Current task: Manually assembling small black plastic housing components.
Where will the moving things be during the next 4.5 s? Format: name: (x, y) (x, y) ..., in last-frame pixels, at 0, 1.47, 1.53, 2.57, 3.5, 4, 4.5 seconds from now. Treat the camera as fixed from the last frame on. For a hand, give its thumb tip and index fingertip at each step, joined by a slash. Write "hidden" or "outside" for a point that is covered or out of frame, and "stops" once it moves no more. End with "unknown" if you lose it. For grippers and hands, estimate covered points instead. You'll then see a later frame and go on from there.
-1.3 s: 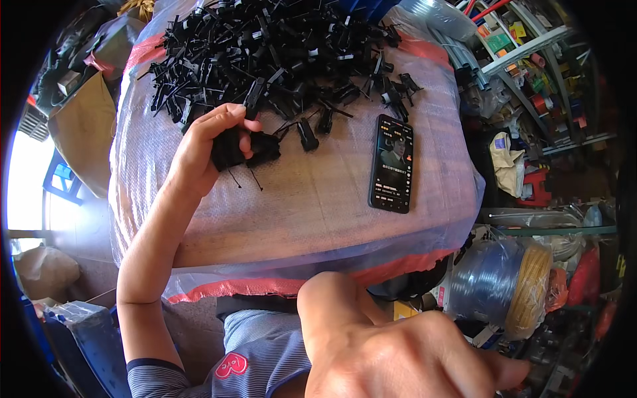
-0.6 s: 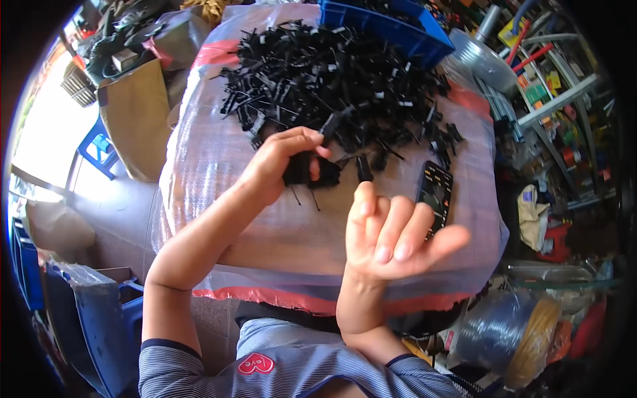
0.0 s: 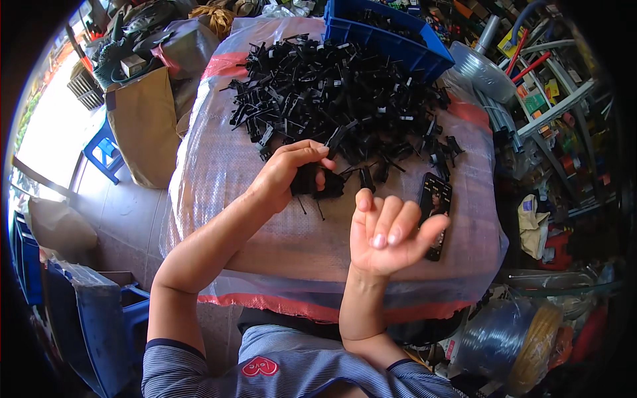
right hand: (455, 226)/(403, 251) (529, 350)/(481, 376) (537, 345)/(466, 379) (536, 361)/(452, 397) (436, 217)/(390, 240) (380, 208)/(394, 180) (371, 220)/(401, 184)

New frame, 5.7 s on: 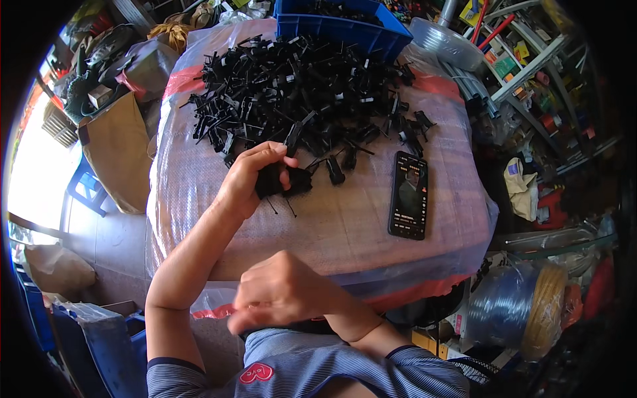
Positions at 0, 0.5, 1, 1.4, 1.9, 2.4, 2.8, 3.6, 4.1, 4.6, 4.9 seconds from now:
bunch of black plastic housings: (270, 181) (270, 179) (269, 179) (268, 180) (268, 181) (269, 180) (270, 180) (275, 183) (262, 166) (262, 169) (261, 183)
black plastic housing: (293, 137) (295, 136) (294, 135) (292, 138) (292, 137) (293, 137) (295, 137) (307, 177) (291, 149) (290, 152) (295, 156)
right hand: (244, 331)/(240, 308) (515, 395)/outside (525, 358)/(436, 372) (500, 384)/outside (514, 384)/outside (537, 318)/(443, 354) (531, 346)/(442, 354) (307, 146)/(302, 121) (303, 148)/(298, 139) (306, 155)/(297, 148) (294, 178)/(291, 138)

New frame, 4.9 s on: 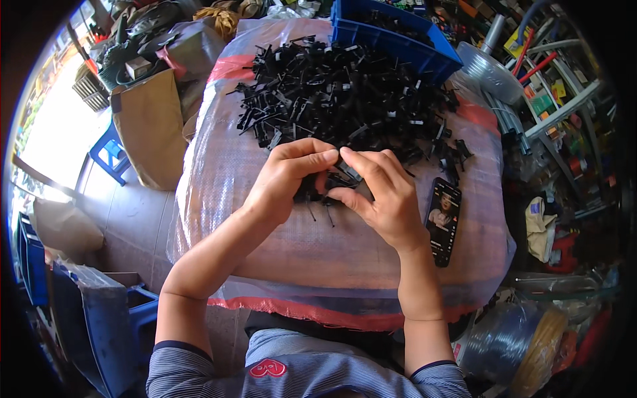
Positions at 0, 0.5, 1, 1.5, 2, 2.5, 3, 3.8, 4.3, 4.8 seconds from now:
bunch of black plastic housings: (307, 187) (312, 168) (299, 169) (313, 188) (317, 168) (318, 185) (305, 183) (302, 172) (295, 167) (323, 196)
black plastic housing: (345, 167) (336, 158) (317, 161) hidden hidden hidden hidden hidden hidden hidden
black plastic housing: hidden hidden (350, 166) (362, 161) (363, 165) (351, 173) (343, 160) hidden hidden hidden
black plastic housing: hidden hidden hidden hidden hidden hidden hidden hidden (361, 154) (361, 172)
left hand: (334, 153)/(338, 159) (340, 159)/(336, 163) (303, 137)/(319, 123) (326, 156)/(344, 145) (346, 168)/(346, 161) (344, 183)/(348, 165) (326, 144)/(330, 148) (307, 136)/(311, 140) (304, 132)/(326, 126) (344, 170)/(350, 165)
right hand: (340, 188)/(347, 149) (339, 170)/(343, 147) (360, 180)/(361, 170) (388, 160)/(384, 147) (386, 161)/(390, 141) (365, 170)/(362, 164) (341, 187)/(350, 149) (337, 186)/(347, 169) (364, 176)/(364, 150) (383, 164)/(386, 141)

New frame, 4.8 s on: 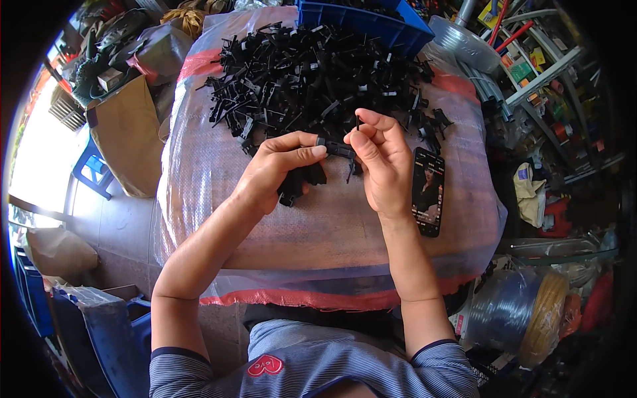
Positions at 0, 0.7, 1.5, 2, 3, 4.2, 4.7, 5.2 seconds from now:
bunch of black plastic housings: (302, 177) (296, 159) (294, 180) (297, 164) hidden hidden hidden hidden
black plastic housing: (337, 148) (330, 152) (327, 154) (326, 137) hidden hidden hidden hidden
black plastic housing: hidden hidden hidden hidden (344, 144) (330, 153) (320, 156) (320, 161)
left hand: (320, 148)/(326, 143) (324, 157)/(322, 141) (318, 152)/(317, 161) (310, 133)/(309, 137) (359, 6)/(360, 4) (314, 156)/(310, 151) (314, 168)/(313, 151) (316, 172)/(316, 156)
right hand: (358, 137)/(359, 114) (342, 148)/(333, 146) (326, 163)/(327, 140) (326, 151)/(337, 118) (350, 159)/(353, 129) (347, 141)/(350, 123) (331, 153)/(326, 145) (334, 151)/(326, 150)

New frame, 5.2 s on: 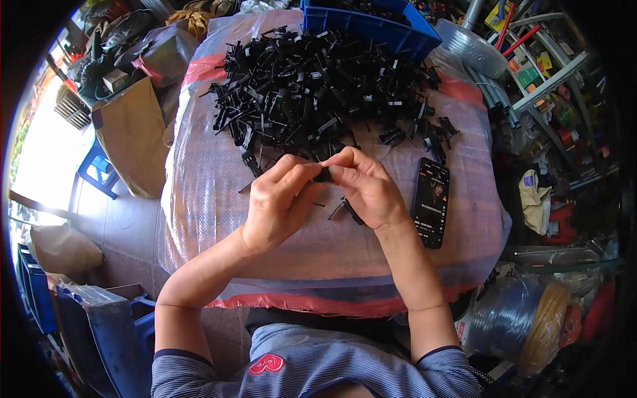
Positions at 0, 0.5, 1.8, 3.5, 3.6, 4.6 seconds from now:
black plastic housing: (322, 174) (321, 171) (292, 192) (290, 192) (288, 189) hidden
black plastic housing: hidden hidden (329, 154) (320, 172) (317, 168) (307, 170)
left hand: (318, 185)/(318, 170) (308, 165)/(311, 166) (319, 180)/(327, 158) (317, 181)/(319, 161) (316, 179)/(317, 160) (303, 155)/(304, 172)
right hand: (337, 163)/(328, 163) (319, 178)/(320, 147) (333, 157)/(324, 141) (335, 167)/(329, 165) (334, 167)/(327, 164) (309, 187)/(310, 150)

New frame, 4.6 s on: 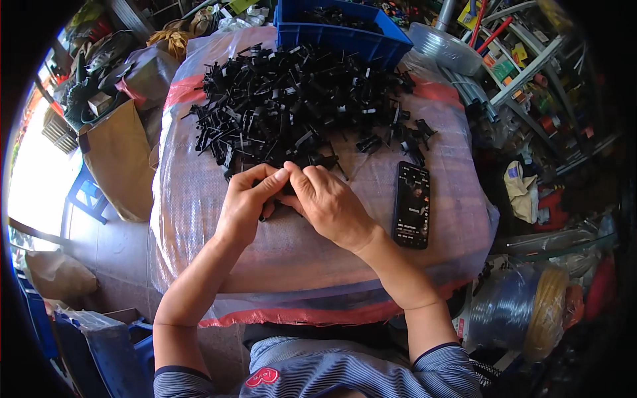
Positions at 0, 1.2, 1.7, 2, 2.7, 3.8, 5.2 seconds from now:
black plastic housing: (287, 183) (284, 201) (269, 191) hidden hidden hidden hidden
black plastic housing: hidden (316, 187) (310, 179) (304, 190) (303, 184) (263, 185) hidden
left hand: (282, 169)/(284, 185) (304, 196)/(307, 174) (299, 188)/(294, 177) (302, 200)/(302, 182) (302, 187)/(296, 183) (294, 186)/(289, 179) (294, 178)/(289, 180)
right hand: (291, 200)/(288, 163) (315, 197)/(316, 173) (327, 177)/(325, 163) (315, 182)/(311, 182) (305, 190)/(303, 169) (319, 174)/(316, 159) (301, 183)/(299, 165)

